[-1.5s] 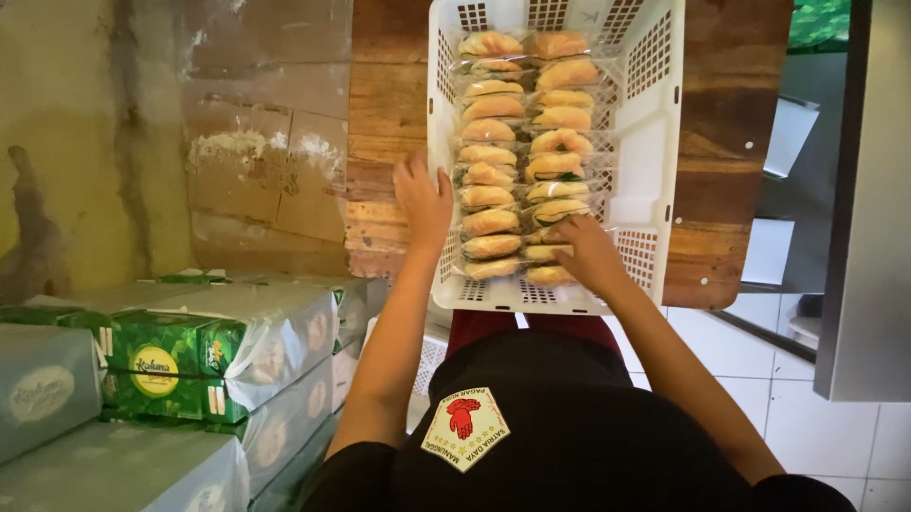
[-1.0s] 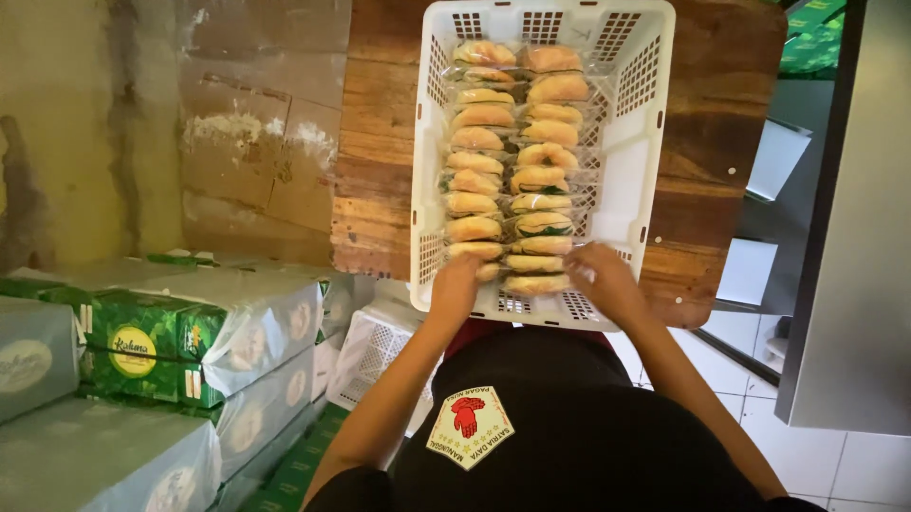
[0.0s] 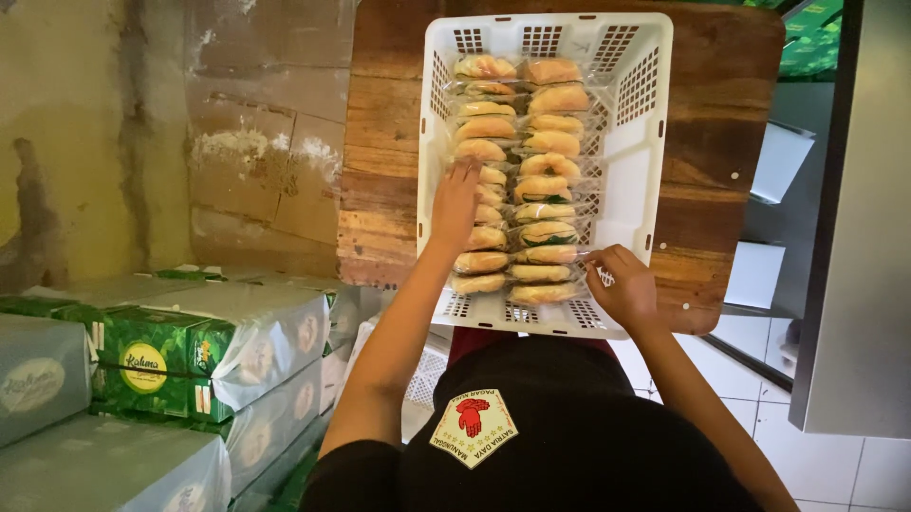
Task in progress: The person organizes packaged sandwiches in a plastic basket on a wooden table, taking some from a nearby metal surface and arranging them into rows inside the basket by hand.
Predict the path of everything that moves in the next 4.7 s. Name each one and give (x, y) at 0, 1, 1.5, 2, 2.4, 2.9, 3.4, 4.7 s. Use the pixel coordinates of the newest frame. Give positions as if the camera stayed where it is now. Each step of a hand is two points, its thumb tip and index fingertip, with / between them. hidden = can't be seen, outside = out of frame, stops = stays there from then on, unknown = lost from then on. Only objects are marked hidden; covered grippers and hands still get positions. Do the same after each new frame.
plastic-wrapped sandwich bun with green label: hidden hidden outside outside outside outside (774, 154) (604, 89)
left hand: (479, 195)/(481, 166) (491, 127)/(494, 110) (488, 107)/(488, 97) (487, 109)/(486, 77) (502, 101)/(497, 76) (591, 207)/(592, 180) (611, 189)/(609, 169) (492, 215)/(506, 215)
right hand: (589, 265)/(587, 260) (590, 268)/(590, 262) (599, 280)/(597, 272) (838, 228)/(847, 214) outside outside (776, 180)/(779, 182) (595, 115)/(623, 84)

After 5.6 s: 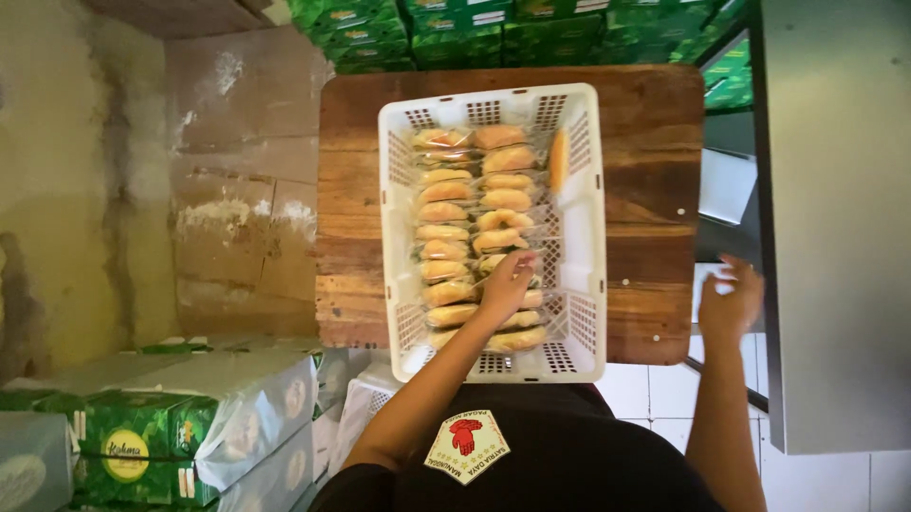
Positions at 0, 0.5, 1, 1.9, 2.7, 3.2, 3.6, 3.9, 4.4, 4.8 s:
plastic-wrapped sandwich bun with green label: hidden hidden hidden hidden hidden hidden outside outside (831, 271) (723, 241)
left hand: (530, 270)/(535, 257) (550, 204)/(556, 167) (591, 209)/(573, 185) (569, 179)/(573, 146) (575, 237)/(559, 232) (561, 222)/(539, 213) (576, 219)/(564, 213) (567, 249)/(565, 238) (548, 274)/(554, 264) (557, 271)/(563, 260)
right hand: (711, 276)/(725, 256) (765, 298)/(795, 284) (757, 308)/(791, 285) (764, 306)/(799, 285) (764, 310)/(800, 287) (764, 312)/(801, 288) (769, 305)/(798, 288) outside (838, 248)/(863, 275) (753, 232)/(753, 230)

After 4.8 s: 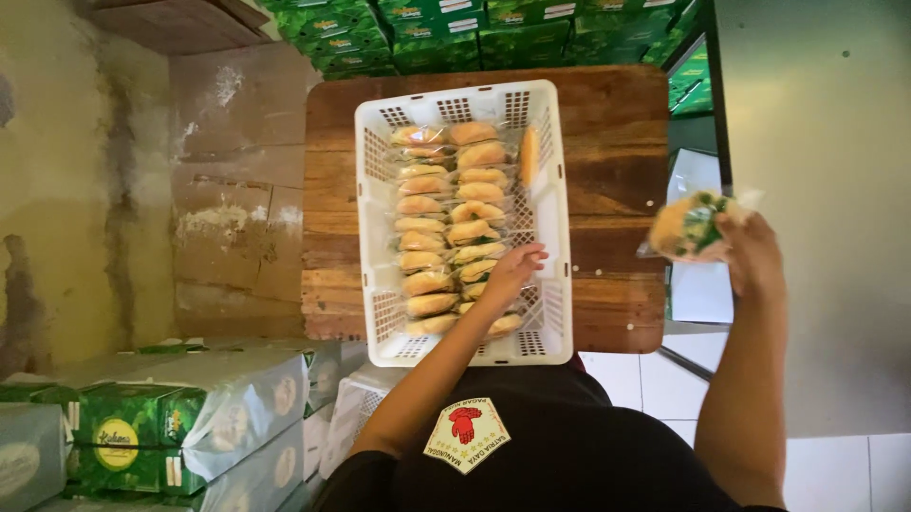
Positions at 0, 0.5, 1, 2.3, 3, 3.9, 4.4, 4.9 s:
plastic-wrapped sandwich bun with green label: (693, 228) (547, 248) (526, 222) (521, 228) (529, 222) (533, 215) stops
left hand: (535, 257)/(542, 248) (501, 268)/(502, 253) (464, 279)/(472, 271) (491, 270)/(498, 263) (543, 240)/(518, 240) (554, 262)/(546, 249) (548, 239)/(536, 245) (538, 241)/(530, 251)
right hand: (723, 220)/(724, 218) (555, 241)/(576, 237) (519, 222)/(539, 212) (544, 281)/(556, 264) (553, 284)/(556, 269) stops

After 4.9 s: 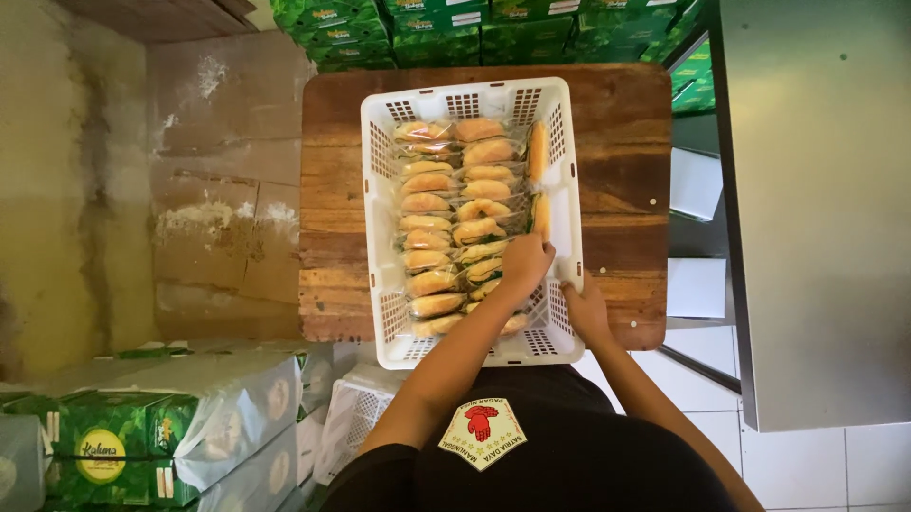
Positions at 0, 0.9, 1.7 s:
left hand: (548, 247)/(538, 255) (544, 243)/(539, 240) (413, 247)/(398, 224)

